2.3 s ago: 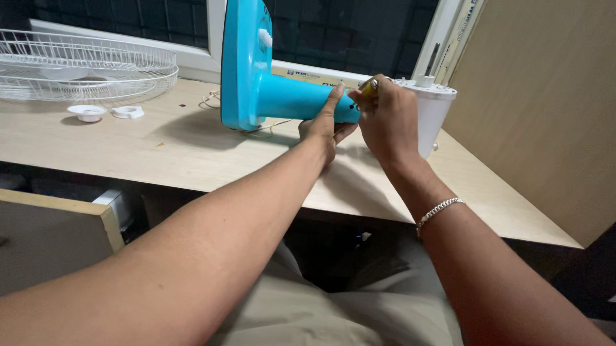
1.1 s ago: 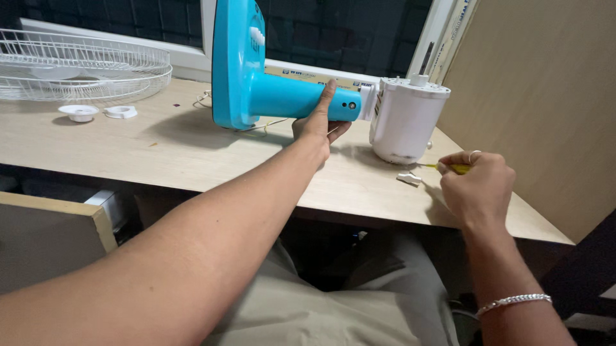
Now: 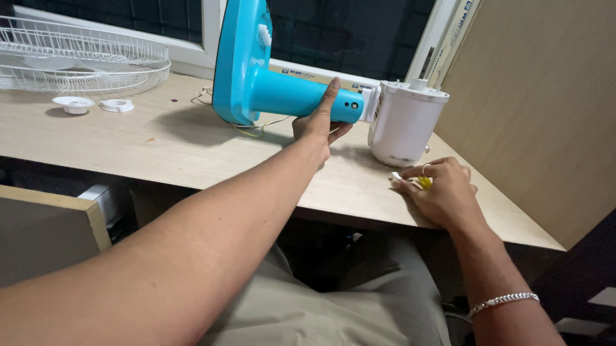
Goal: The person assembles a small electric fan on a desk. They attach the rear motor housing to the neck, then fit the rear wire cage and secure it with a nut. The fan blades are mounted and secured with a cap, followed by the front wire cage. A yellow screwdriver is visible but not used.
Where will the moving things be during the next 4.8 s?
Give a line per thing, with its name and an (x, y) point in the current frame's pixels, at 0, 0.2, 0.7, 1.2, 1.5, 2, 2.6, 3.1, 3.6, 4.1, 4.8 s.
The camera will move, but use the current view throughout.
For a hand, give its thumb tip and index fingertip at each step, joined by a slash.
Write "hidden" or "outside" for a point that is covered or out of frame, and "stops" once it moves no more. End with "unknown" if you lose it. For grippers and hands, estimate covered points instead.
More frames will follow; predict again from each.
small white wing nut: (398, 178) (395, 174) (353, 110) (351, 101) stops
right hand: (393, 189)/(406, 180) (388, 175)/(392, 171) (355, 111)/(356, 108) (355, 101)/(354, 107) (352, 102)/(361, 96) (347, 103)/(353, 94) (344, 107)/(361, 109) (343, 112)/(354, 95) (353, 104)/(356, 83) (345, 119)/(347, 94) (348, 104)/(366, 86)

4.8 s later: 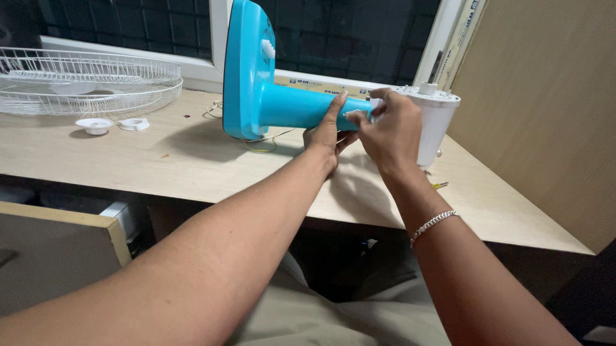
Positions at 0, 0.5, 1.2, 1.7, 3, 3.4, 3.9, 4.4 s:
right hand: (353, 113)/(369, 95) (346, 126)/(372, 83) (365, 142)/(371, 93) (371, 144)/(382, 88) (368, 144)/(369, 102) (373, 140)/(375, 107) (367, 141)/(376, 95) (378, 141)/(384, 101)

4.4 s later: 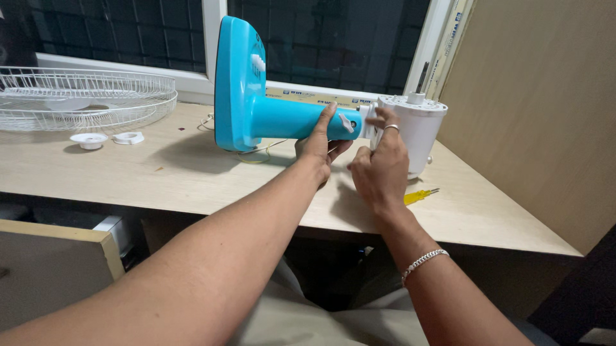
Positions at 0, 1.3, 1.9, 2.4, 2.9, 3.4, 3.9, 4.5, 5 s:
right hand: (372, 148)/(376, 110) (377, 147)/(373, 117) (374, 141)/(368, 129) (343, 124)/(349, 113) (342, 119)/(351, 123) (346, 119)/(359, 130) (342, 122)/(364, 107) (341, 124)/(352, 119) (343, 118)/(347, 122)

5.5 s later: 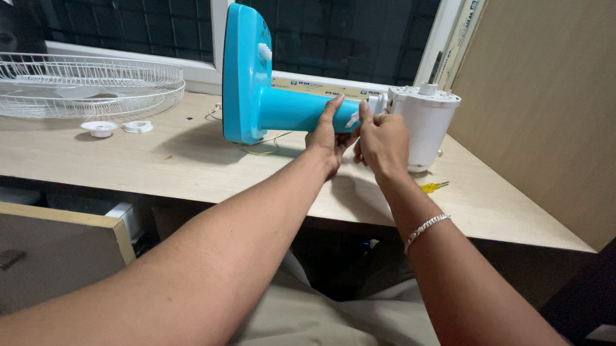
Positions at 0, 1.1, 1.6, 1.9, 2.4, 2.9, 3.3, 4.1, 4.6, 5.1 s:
white rear wire fan cage: (86, 74) (86, 74) (86, 74) (86, 74) (86, 74) (86, 74) (86, 74) (86, 74) (86, 74) (69, 79)
left hand: (340, 97)/(342, 114) (340, 99)/(343, 115) (339, 98)/(336, 117) (321, 94)/(321, 124) (314, 94)/(306, 122) (311, 94)/(309, 114) (310, 95)/(309, 114) (342, 125)/(337, 149) (264, 151)/(264, 148) (50, 37)/outside
right hand: (358, 107)/(355, 135) (349, 115)/(360, 121) (406, 95)/(393, 134) (418, 118)/(403, 158) (408, 136)/(471, 117) (389, 151)/(425, 133) (391, 148)/(423, 132) (374, 131)/(380, 128) (289, 146)/(290, 157) (232, 130)/(235, 147)

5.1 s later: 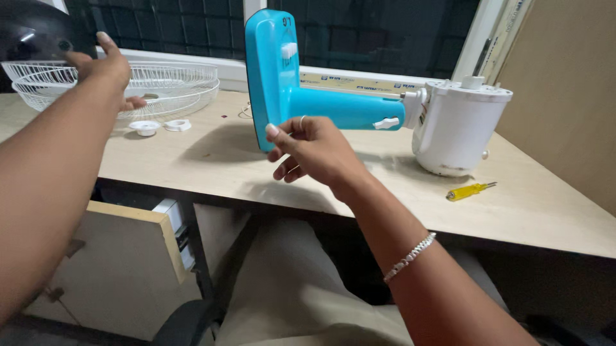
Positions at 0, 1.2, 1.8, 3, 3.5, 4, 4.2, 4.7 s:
white rear wire fan cage: (120, 81) outside (483, 28) (481, 47) (518, 34) (553, 19) (549, 27) (512, 41)
left hand: (103, 42)/(63, 53) outside outside/(351, 21) outside/(301, 24) outside outside/(470, 7) (410, 0)/(421, 26) (350, 2)/(353, 28)
right hand: (267, 126)/(269, 143) outside/(535, 11) outside/(598, 30) outside outside outside outside outside

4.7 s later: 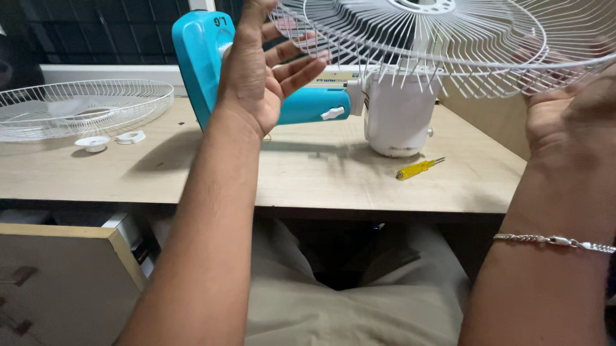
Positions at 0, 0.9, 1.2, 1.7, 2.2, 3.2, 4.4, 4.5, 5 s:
white rear wire fan cage: (428, 21) (421, 20) (421, 37) (424, 60) (428, 66) (433, 70) (429, 55) stops
left hand: outside/(286, 20) (345, 8)/(350, 41) (353, 17)/(367, 45) (398, 44)/(374, 71) (401, 60)/(384, 94) (337, 67)/(340, 94) (298, 9)/(274, 31) outside/(277, 10) outside
right hand: (609, 40)/(573, 50) (601, 32)/(561, 38) (594, 8)/(574, 26) (583, 38)/(552, 36) (602, 48)/(562, 45) outside/(556, 65) outside outside (306, 4)/outside

